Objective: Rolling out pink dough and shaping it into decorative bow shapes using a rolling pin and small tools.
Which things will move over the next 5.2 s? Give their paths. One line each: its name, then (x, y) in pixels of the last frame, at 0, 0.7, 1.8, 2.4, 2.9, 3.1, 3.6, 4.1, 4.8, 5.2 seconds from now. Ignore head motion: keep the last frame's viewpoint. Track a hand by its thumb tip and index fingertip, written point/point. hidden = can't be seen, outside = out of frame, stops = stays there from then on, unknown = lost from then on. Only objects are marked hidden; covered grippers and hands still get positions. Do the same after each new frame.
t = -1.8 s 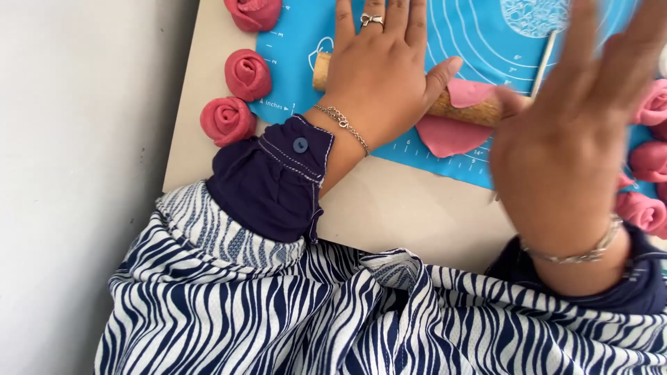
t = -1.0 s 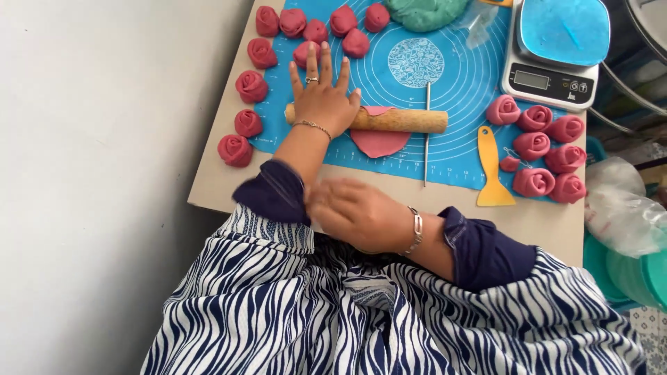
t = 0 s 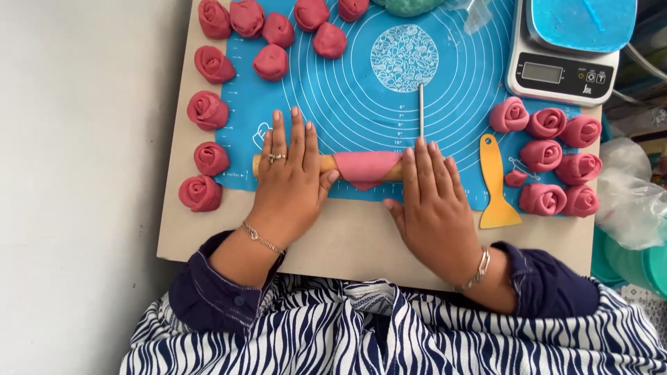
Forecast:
wooden rolling pin: (344, 167) (348, 134) (348, 103) (348, 83) (351, 127) (356, 127) (352, 177) (361, 153) (363, 155) (357, 215)
flat pink dough sheet: (366, 169) (365, 151) stops
thin metal rod: (421, 125) (421, 125) (430, 71) (434, 83) (444, 109) (447, 118) (456, 142) stops
left hand: (336, 169)/(312, 123) (337, 112)/(323, 88) (322, 113)/(324, 87) (313, 104)/(314, 73) (334, 140)/(325, 124) (331, 107)/(318, 77) (335, 206)/(321, 161) (335, 122)/(308, 71) (333, 117)/(309, 75) (334, 225)/(319, 188)
right hand: (384, 200)/(405, 152) (423, 177)/(447, 191) (414, 120)/(415, 85) (428, 122)/(428, 93) (409, 117)/(414, 76) (391, 129)/(402, 80) (400, 248)/(412, 188) (403, 118)/(406, 83) (405, 131)/(418, 95) (416, 231)/(420, 199)

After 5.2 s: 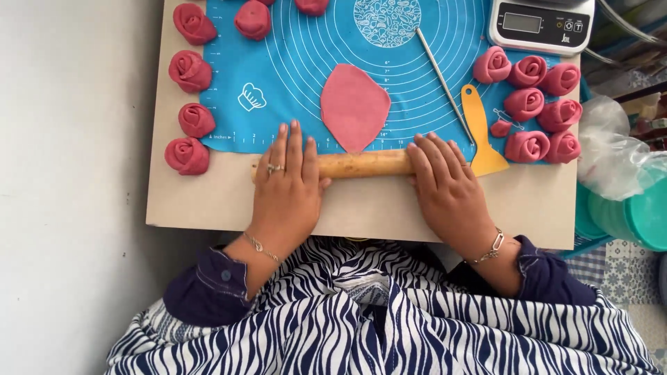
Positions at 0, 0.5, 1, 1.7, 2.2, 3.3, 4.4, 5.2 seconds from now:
wooden rolling pin: (349, 166) (350, 129) (349, 98) (346, 136) (349, 75) (343, 66) (415, 65) (400, 65)
left hand: (327, 179)/(310, 141) (327, 145)/(312, 125) (324, 60)/(301, 8) (333, 144)/(313, 99) (324, 24)/outside (319, 15)/outside (346, 84)/(319, 50) (352, 87)/(352, 83)
right hand: (408, 177)/(411, 145) (412, 125)/(405, 99) (391, 56)/(403, 16) (391, 146)/(409, 102) (383, 21)/outside (371, 12)/outside (446, 106)/(463, 85) (352, 92)/(351, 32)

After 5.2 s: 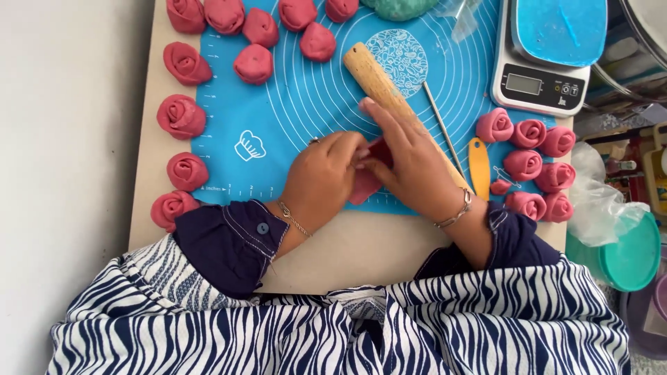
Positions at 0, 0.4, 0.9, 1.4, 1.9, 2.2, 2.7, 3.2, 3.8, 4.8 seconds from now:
flat pink dough sheet: (370, 172) (390, 170) (368, 159) (362, 165) stops
small pink dough lump: (500, 186) (500, 186) (500, 186) (500, 186) hidden hidden hidden (622, 290) (552, 269) (563, 269)
left hand: (362, 151)/(363, 148) (380, 178)/(372, 155) (340, 150)/(342, 134) (353, 171)/(350, 129) (365, 187)/(342, 130) (375, 255)/(358, 196) (387, 264)/(360, 210) (430, 276)/(407, 223) (458, 270)/(430, 219) (455, 276)/(435, 222)
right hand: (363, 157)/(367, 103) (420, 154)/(402, 145) (395, 154)/(396, 138) (370, 186)/(372, 151) (544, 223)/(544, 192) (541, 214)/(533, 204) (515, 201)/(517, 200) (627, 300)/(643, 292) (573, 268)/(570, 266) (592, 271)/(565, 266)

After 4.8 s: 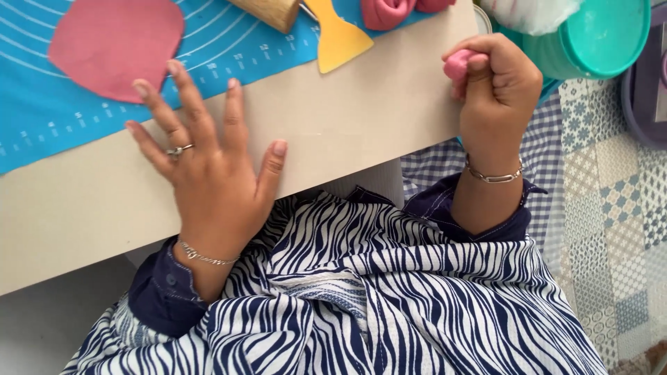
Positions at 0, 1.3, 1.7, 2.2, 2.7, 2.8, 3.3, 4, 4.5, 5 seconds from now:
wooden rolling pin: (268, 9) (268, 9) (268, 9) (268, 9) (268, 9) (268, 9) (268, 9) outside outside outside
small pink dough lump: (460, 66) (194, 152) (133, 51) (173, 62) (154, 61) (160, 67) (168, 72) outside stops
left hand: (285, 139)/(233, 76) (191, 162)/(151, 113) (118, 50)/(114, 24) (142, 72)/(162, 60) (116, 69)/(143, 55) (119, 70)/(147, 54) (147, 76)/(153, 52) outside outside (18, 15)/(24, 5)
right hand: (477, 40)/(450, 58) (173, 142)/(167, 149) (96, 15)/(91, 40) (132, 16)/(135, 42) outside/(140, 11) (143, 5)/(127, 18) (143, 62)/(123, 47) outside (136, 11)/(107, 26) outside/(43, 3)

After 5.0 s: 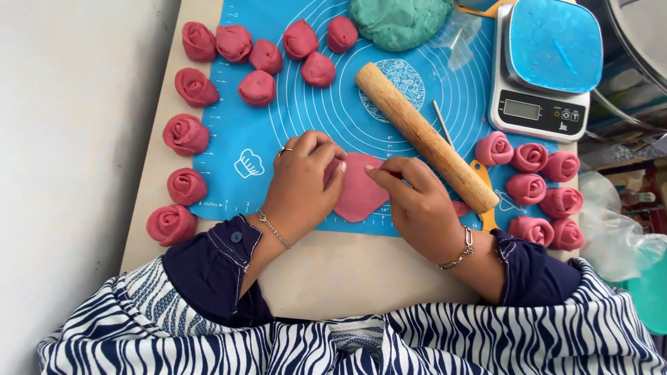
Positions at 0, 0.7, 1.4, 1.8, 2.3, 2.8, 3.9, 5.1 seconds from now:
left hand: (340, 165)/(343, 160) (343, 171)/(347, 165) (344, 176)/(350, 170) (350, 174)/(341, 182) (348, 184)/(351, 186) (353, 187)/(351, 190) (354, 185)/(358, 185) (358, 185)/(362, 187)
right hand: (390, 177)/(371, 175) (382, 171)/(371, 169) (367, 181)/(359, 184) (371, 185)/(362, 184) (384, 181)/(361, 188) (392, 183)/(360, 188) (395, 194)/(363, 182) (494, 175)/(514, 185)

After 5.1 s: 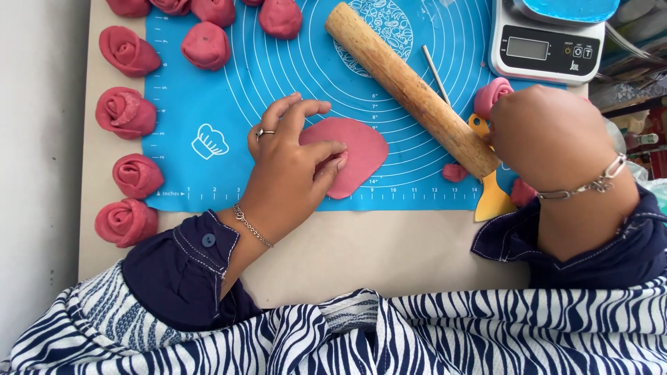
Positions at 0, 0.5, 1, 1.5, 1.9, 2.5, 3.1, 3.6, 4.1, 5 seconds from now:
yellow plastic scraper: (489, 179) (489, 179) (489, 182) (487, 182) (486, 180) (486, 176) (516, 196) (565, 175) (619, 151) (391, 142)
left hand: (340, 157)/(345, 159) (325, 149)/(338, 153) (341, 166)/(338, 166) (341, 163)/(344, 161) (339, 161)/(343, 162) (340, 160)/(343, 160) (345, 161)/(349, 156) (343, 159)/(347, 155) stops
right hand: (496, 131)/(519, 141) (490, 135)/(509, 138) (492, 156)/(511, 153) (488, 154)/(508, 167) (478, 151)/(505, 157) (472, 154)/(489, 145) (540, 184)/(537, 173) unknown

